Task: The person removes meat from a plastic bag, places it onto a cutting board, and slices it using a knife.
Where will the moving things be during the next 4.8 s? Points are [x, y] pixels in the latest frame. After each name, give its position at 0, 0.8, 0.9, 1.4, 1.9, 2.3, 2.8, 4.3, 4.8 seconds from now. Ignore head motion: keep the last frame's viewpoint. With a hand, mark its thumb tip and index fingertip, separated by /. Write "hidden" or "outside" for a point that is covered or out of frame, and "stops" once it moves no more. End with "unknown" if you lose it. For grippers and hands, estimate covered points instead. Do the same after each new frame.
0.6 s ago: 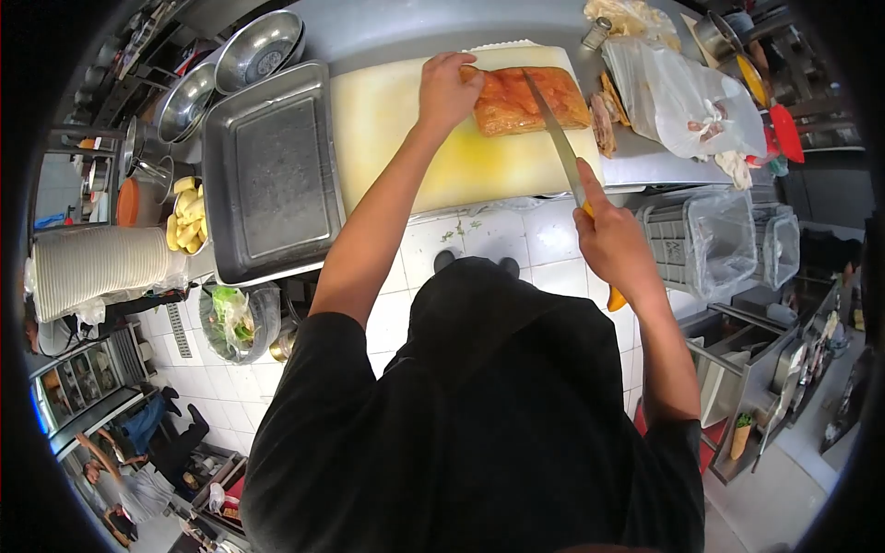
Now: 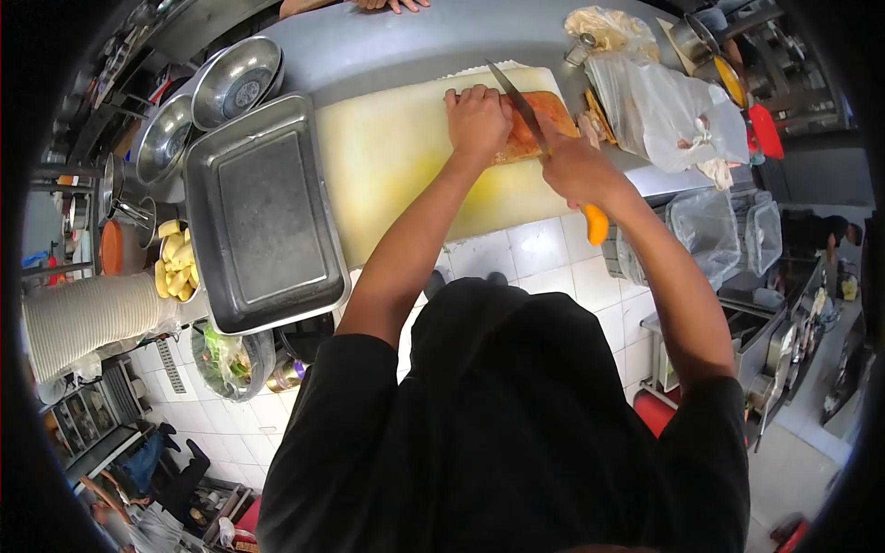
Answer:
long knife with orange handle: [546, 149] [529, 129] [521, 123] [544, 167] [537, 173] [558, 214] [558, 245] [691, 308] [721, 283]
piece of orange-skinned pork belly: [552, 113] [552, 113] [552, 113] [552, 113] [552, 113] [552, 113] [552, 113] [540, 118] [742, 78]
left hand: [503, 102]/[496, 102] [500, 104]/[493, 104] [500, 104]/[493, 105] [501, 102]/[493, 104] [501, 108]/[495, 109] [500, 108]/[494, 109] [500, 106]/[493, 109] [523, 91]/[500, 89] [717, 47]/[686, 17]
right hand: [548, 158]/[547, 118] [529, 138]/[528, 99] [522, 134]/[523, 95] [542, 181]/[544, 138] [537, 196]/[543, 149] [551, 223]/[564, 216] [554, 261]/[568, 252] [691, 332]/[693, 324] [719, 306]/[720, 302]

